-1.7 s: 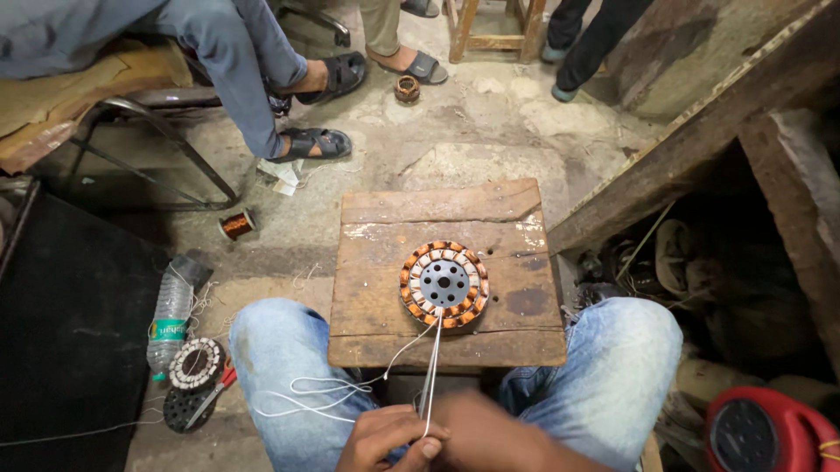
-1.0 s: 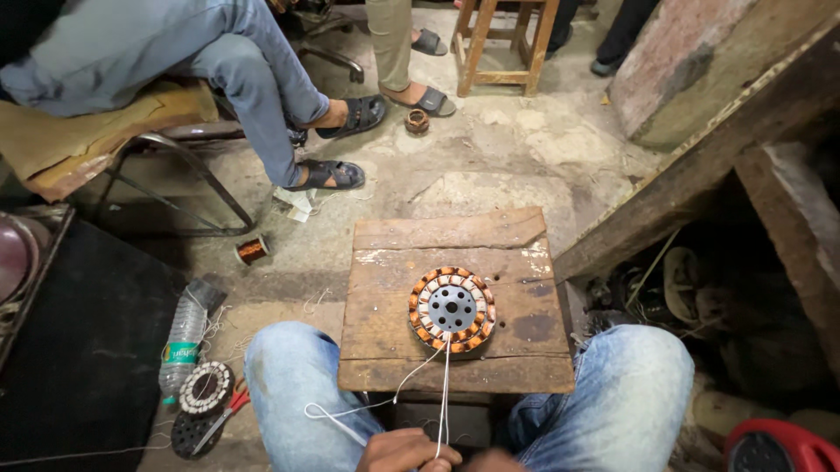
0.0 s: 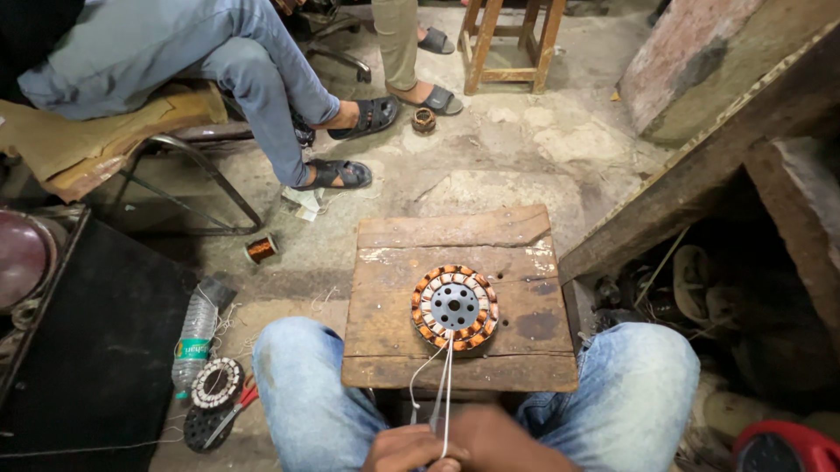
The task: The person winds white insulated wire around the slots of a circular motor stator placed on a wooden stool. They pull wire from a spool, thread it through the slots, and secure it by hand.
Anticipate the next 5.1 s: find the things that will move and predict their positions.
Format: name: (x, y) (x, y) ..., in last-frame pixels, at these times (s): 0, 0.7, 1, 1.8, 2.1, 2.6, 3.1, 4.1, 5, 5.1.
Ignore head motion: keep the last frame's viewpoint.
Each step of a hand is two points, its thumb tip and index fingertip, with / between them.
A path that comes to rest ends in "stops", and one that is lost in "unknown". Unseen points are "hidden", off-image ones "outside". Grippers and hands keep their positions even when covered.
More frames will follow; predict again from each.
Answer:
white insulated wire: (444, 399) (442, 375) (446, 395) (449, 342) (451, 336) (451, 337) (453, 339) stops
left hand: (459, 464)/(456, 454) (450, 425)/(450, 410) (435, 356)/(439, 340) (430, 288)/(436, 263) (429, 332)/(429, 311) (439, 344)/(443, 319) (446, 352)/(452, 318) stops
right hand: (444, 450)/(447, 434) (454, 444)/(447, 430) (460, 457)/(457, 440) (449, 332)/(460, 326) (446, 302)/(460, 296) (456, 304)/(470, 303) (455, 304)/(466, 299) (459, 297)/(466, 294) stops

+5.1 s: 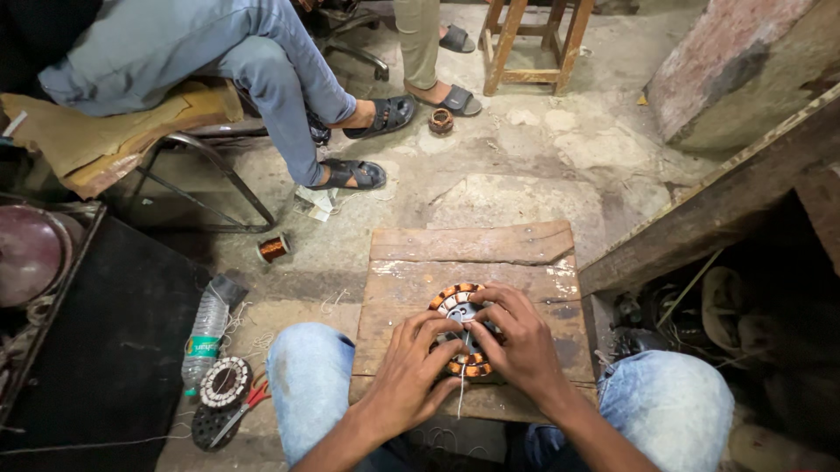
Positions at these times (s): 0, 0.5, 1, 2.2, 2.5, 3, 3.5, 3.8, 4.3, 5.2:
white insulated wire: (462, 375) (459, 374) (457, 375) (463, 414) (461, 396) (457, 420) (452, 386) (462, 415) (457, 384) (472, 441)
left hand: (458, 384)/(461, 348) (454, 383)/(459, 346) (454, 386)/(458, 346) (448, 385)/(458, 351) (449, 386)/(460, 351) (450, 387)/(458, 354) (449, 382)/(455, 348) (450, 382)/(456, 346) (450, 383)/(458, 349) (452, 462)/(446, 425)
right hand: (470, 324)/(478, 319) (469, 321)/(474, 317) (468, 323)/(474, 317) outside/(459, 466) (457, 414)/(475, 395) outside/(467, 461) (447, 409)/(451, 397) (465, 441)/(466, 435) (458, 428)/(453, 439) outside/(569, 461)

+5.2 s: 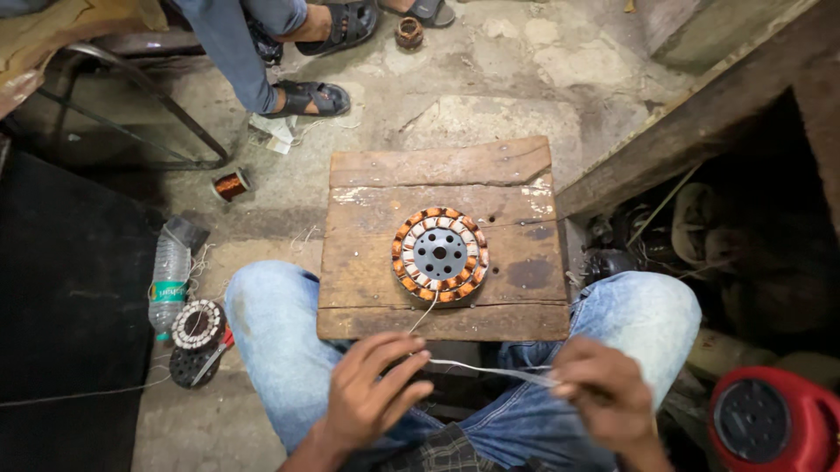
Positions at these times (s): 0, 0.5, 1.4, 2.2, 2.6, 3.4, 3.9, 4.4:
white insulated wire: (453, 364) (397, 323) (339, 305) (301, 313) (313, 306) (296, 303) (305, 298) (315, 307)
left hand: (433, 385)/(425, 351) (259, 328)/(280, 332) (308, 311)/(280, 277) (428, 382)/(438, 344) (258, 296)/(238, 269) (428, 370)/(418, 313) (221, 297)/(192, 281) (233, 309)/(256, 302)
right hand: (556, 386)/(549, 376) (582, 303)/(579, 293) (503, 331)/(507, 318) (457, 365)/(465, 351) (529, 303)/(531, 290) (467, 348)/(472, 336) (555, 280)/(552, 269) (547, 303)/(548, 290)

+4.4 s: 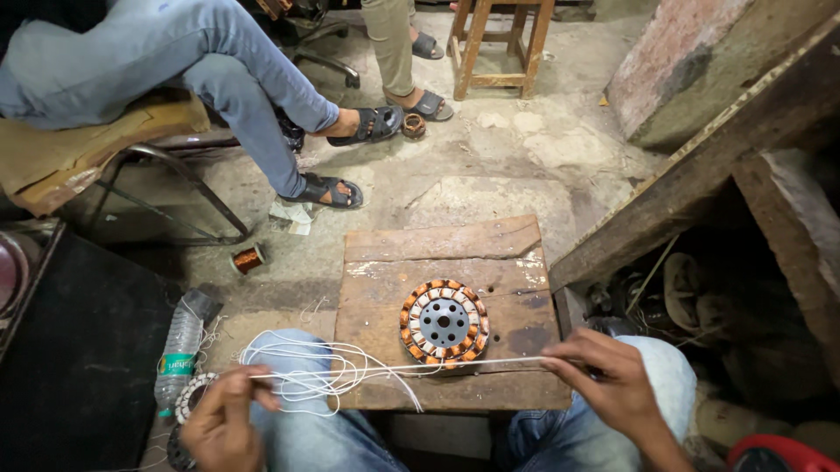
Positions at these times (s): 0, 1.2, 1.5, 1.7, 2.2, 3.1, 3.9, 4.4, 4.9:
left hand: (243, 376)/(265, 368) (384, 457)/(393, 451) unknown
right hand: (541, 367)/(541, 354) (540, 355)/(534, 338) (537, 352)/(532, 336) (517, 385)/(510, 372) (492, 413)/(486, 405) (489, 395)/(493, 382) (504, 401)/(523, 393) (507, 395)/(517, 383) (507, 394)/(514, 383)

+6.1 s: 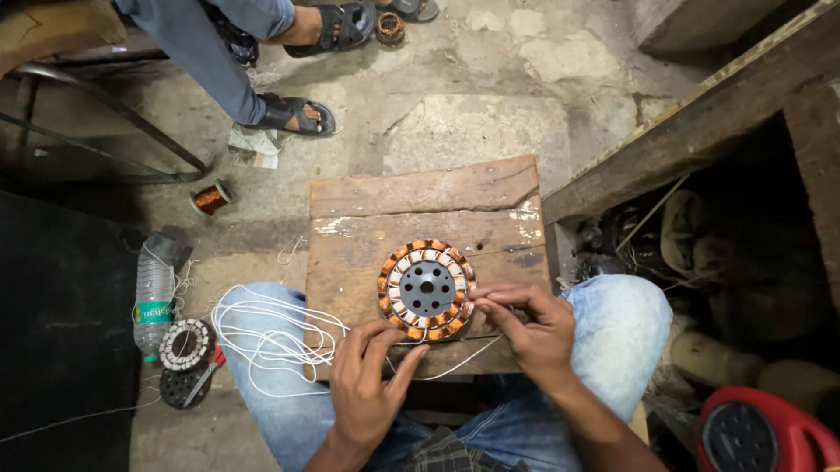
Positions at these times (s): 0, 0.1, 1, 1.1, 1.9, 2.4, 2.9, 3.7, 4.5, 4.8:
left hand: (423, 350)/(399, 332) (423, 350)/(400, 335) (403, 349)/(401, 341) (398, 347)/(397, 339) (399, 341)/(396, 330) (421, 354)/(411, 332) (419, 353)/(409, 331) (417, 347)/(409, 325) (400, 353)/(417, 369) (419, 362)/(430, 369)
right hand: (487, 301)/(491, 297) (478, 299)/(482, 296) (444, 289)/(445, 280) (442, 289)/(443, 280) (430, 291)/(441, 280) (431, 281)/(440, 274) (441, 280)/(448, 273) (439, 279)/(449, 274) (452, 364)/(466, 359) (456, 369)/(470, 358)

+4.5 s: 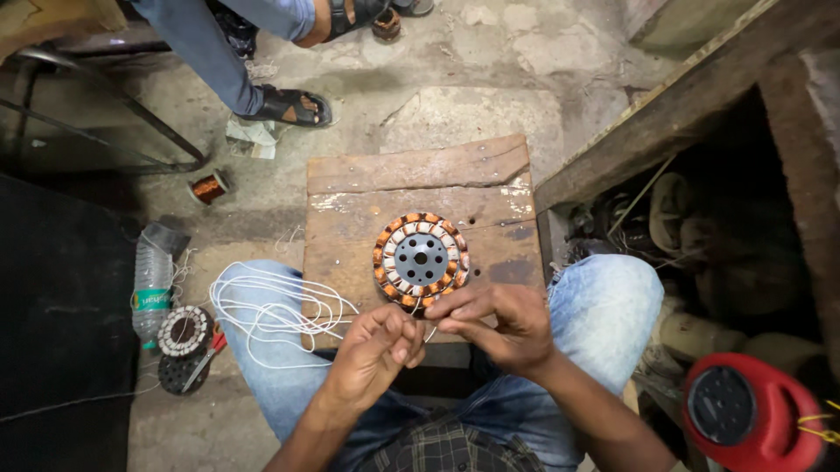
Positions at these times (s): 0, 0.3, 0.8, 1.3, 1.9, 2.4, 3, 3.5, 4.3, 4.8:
left hand: (399, 320)/(414, 336) (416, 331)/(428, 339) (422, 329)/(427, 337) (413, 319)/(398, 307) (402, 314)/(395, 308) (396, 303)/(387, 300) (397, 301)/(386, 300) (395, 300)/(384, 299) (399, 299)/(389, 294) (409, 334)/(407, 324)
right hand: (447, 324)/(461, 318) (451, 327)/(465, 316) (455, 330)/(454, 320) (469, 277)/(466, 271) (443, 258)/(443, 252) (438, 258)/(437, 251) (432, 258)/(433, 249) (431, 258)/(437, 250) (425, 275)/(432, 261) (415, 375)/(407, 361)

